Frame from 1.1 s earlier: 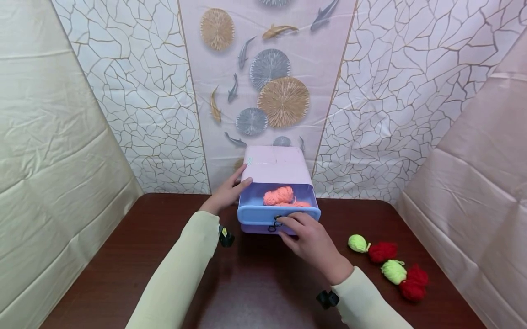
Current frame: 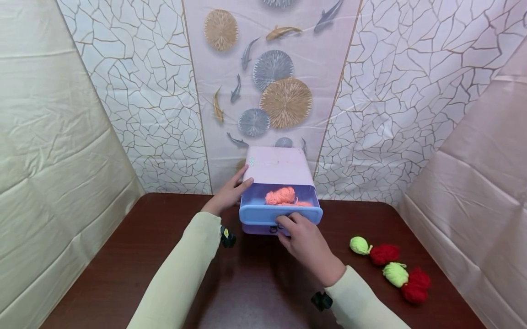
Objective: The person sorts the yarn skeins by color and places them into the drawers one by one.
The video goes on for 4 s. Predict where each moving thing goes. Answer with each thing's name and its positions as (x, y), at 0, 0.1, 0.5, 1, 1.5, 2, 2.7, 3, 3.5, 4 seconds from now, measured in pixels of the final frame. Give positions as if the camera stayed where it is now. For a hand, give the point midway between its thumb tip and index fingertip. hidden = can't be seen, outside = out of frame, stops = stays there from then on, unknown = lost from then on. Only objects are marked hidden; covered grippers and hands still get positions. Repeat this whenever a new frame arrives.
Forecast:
light blue plastic drawer: (281, 211) (281, 210) (280, 206) (279, 201) (279, 195) stops
right hand: (281, 228) (282, 226) (282, 219) (282, 212) (282, 206) (282, 202) (281, 201) (281, 200) (281, 207) (280, 215)

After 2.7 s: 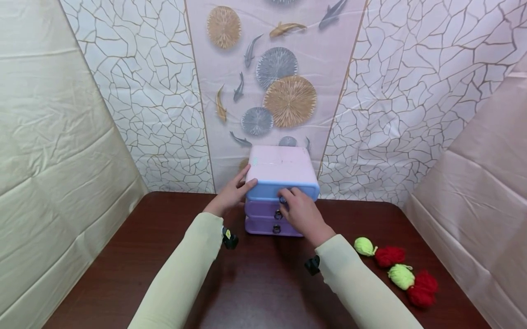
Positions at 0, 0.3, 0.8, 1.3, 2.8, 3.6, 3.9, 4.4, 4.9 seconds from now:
right hand: (284, 201) (284, 200) (284, 207) (283, 215) (281, 221) (282, 225) (282, 226) (282, 230) (283, 233)

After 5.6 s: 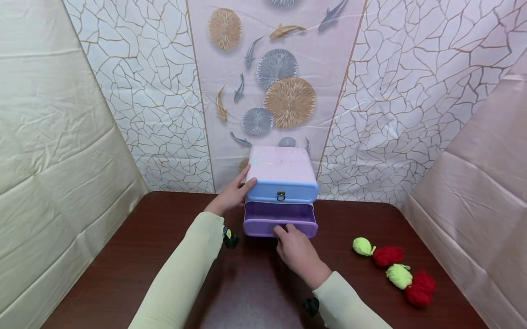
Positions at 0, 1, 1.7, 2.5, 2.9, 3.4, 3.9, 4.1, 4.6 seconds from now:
right hand: (283, 237) (282, 240) (284, 243) (299, 252) (310, 257) (325, 256) (335, 248) (340, 245) (347, 240)

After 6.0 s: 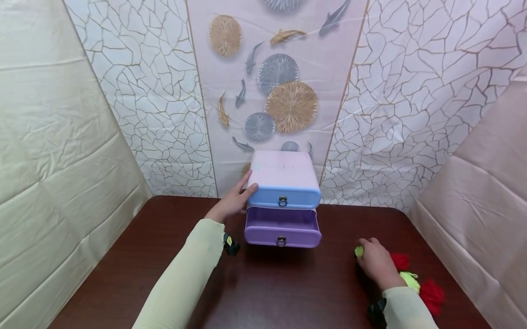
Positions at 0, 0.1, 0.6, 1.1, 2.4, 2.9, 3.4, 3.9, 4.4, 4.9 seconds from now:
small round neon yellow yarn ball: (362, 251) (362, 251) (358, 249) (353, 246) (343, 236) (339, 231) (334, 227) (327, 223) (321, 220) (315, 220)
right hand: (362, 249) (361, 249) (358, 248) (353, 245) (343, 233) (339, 229) (335, 225) (328, 223) (322, 220) (316, 221)

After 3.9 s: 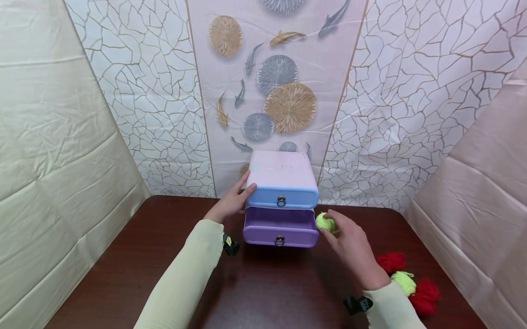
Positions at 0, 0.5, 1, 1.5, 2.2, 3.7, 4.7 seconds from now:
small round neon yellow yarn ball: (325, 222) (319, 220) (313, 220) (286, 223) stops
right hand: (327, 222) (320, 220) (315, 220) (317, 221) (323, 225) (342, 236) (359, 243)

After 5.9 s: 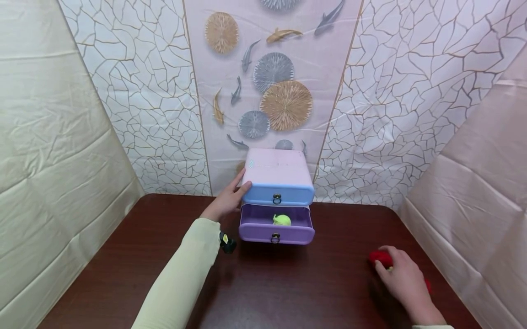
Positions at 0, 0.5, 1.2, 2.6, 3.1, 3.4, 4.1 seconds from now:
oblong neon yellow yarn skein: (397, 275) (397, 275) (393, 276) (383, 277) (375, 271) (369, 268) (360, 262)
right hand: (381, 255) (390, 261) (394, 271) (383, 275) (374, 270) (369, 266) (360, 259)

